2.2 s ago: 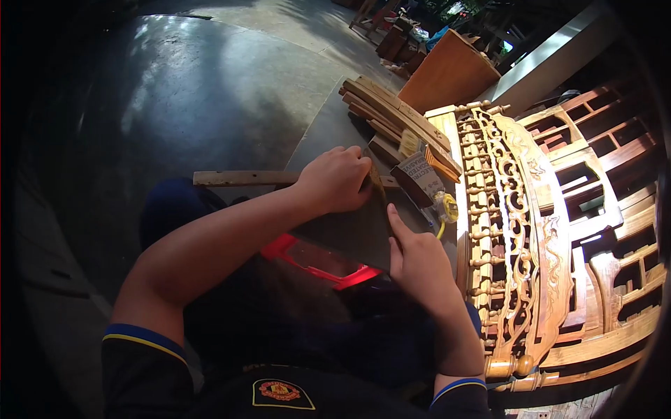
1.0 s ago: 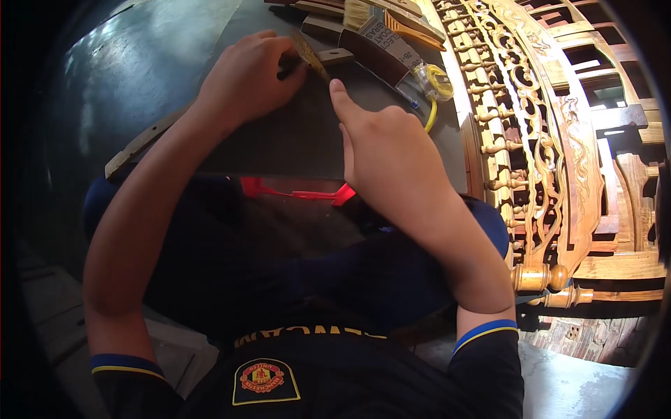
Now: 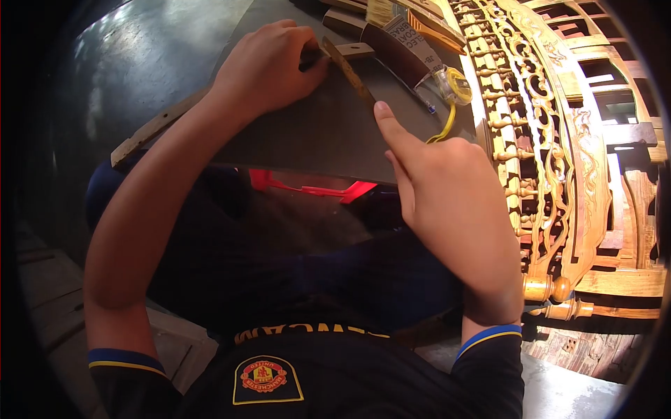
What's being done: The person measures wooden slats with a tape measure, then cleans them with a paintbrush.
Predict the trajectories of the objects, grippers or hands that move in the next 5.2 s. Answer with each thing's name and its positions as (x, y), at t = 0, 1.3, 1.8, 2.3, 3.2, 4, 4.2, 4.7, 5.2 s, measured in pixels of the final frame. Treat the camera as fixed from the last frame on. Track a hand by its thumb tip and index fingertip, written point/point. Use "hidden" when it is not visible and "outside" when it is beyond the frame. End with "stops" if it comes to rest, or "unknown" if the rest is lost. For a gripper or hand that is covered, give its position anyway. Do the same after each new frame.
rusty yellow hacksaw blade: (359, 84) (342, 62) (345, 66) (362, 83) (343, 61) (365, 83) (347, 64) (370, 84) (356, 71)
right hand: (393, 152)/(377, 108) (375, 118)/(364, 82) (377, 125)/(365, 88) (398, 147)/(383, 107) (385, 119)/(367, 81) (398, 138)/(382, 102) (379, 115)/(365, 80) (402, 134)/(387, 100) (394, 122)/(380, 91)

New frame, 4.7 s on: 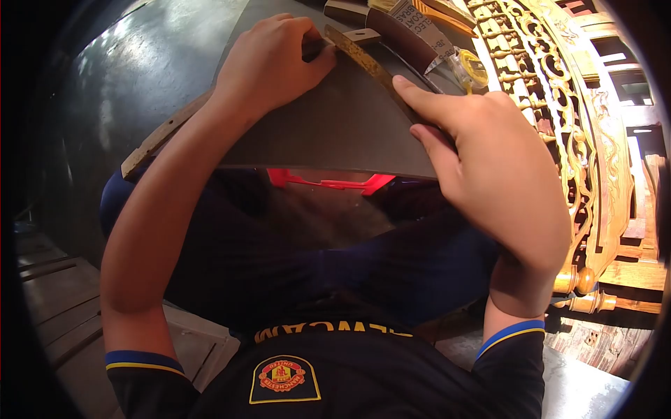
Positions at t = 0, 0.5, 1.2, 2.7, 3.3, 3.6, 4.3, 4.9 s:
rusty yellow hacksaw blade: (376, 70) (360, 57) (365, 59) (386, 74) (354, 52) (351, 50) (358, 57) (356, 54)
right hand: (416, 121)/(397, 86) (406, 109)/(389, 77) (411, 114)/(393, 86) (424, 120)/(401, 86) (393, 106)/(377, 77) (388, 98)/(367, 67) (398, 109)/(375, 75) (403, 113)/(385, 80)

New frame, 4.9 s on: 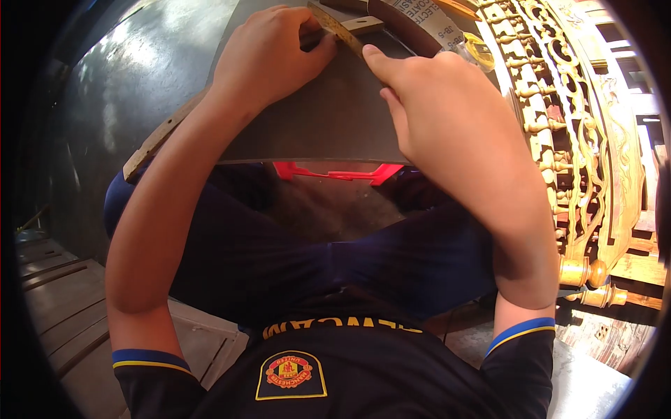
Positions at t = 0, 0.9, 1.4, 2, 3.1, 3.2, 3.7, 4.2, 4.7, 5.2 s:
rusty yellow hacksaw blade: (350, 39) (368, 57) (358, 41) (373, 54) (370, 45) (391, 56) (371, 48) (369, 46) (379, 55) (357, 42)
right hand: (404, 98)/(383, 65) (409, 118)/(392, 83) (408, 96)/(385, 64) (421, 105)/(398, 72) (422, 94)/(401, 60) (440, 108)/(414, 69) (422, 103)/(399, 68) (420, 92)/(395, 59) (427, 102)/(405, 68) (406, 92)/(385, 60)

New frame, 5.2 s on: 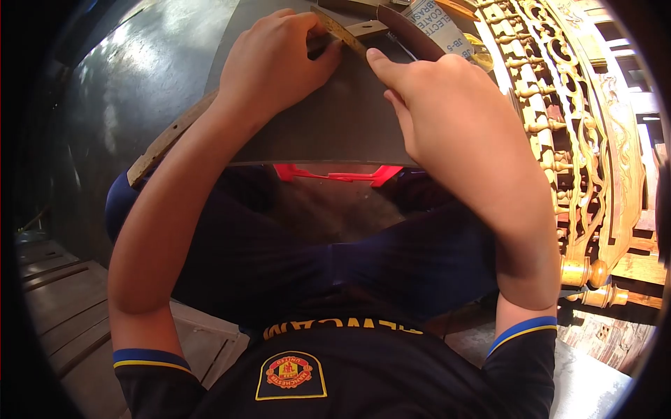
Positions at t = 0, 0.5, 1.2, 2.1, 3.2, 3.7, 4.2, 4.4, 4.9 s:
rusty yellow hacksaw blade: (354, 44) (371, 55) (355, 42) (380, 60) (364, 47) (391, 67) (362, 45) (377, 57) (381, 55)
right hand: (404, 94)/(382, 62) (415, 99)/(393, 65) (402, 87)/(382, 58) (419, 104)/(399, 69) (412, 88)/(388, 56) (432, 115)/(412, 78) (411, 92)/(392, 58) (431, 109)/(409, 75) (430, 99)/(409, 64)

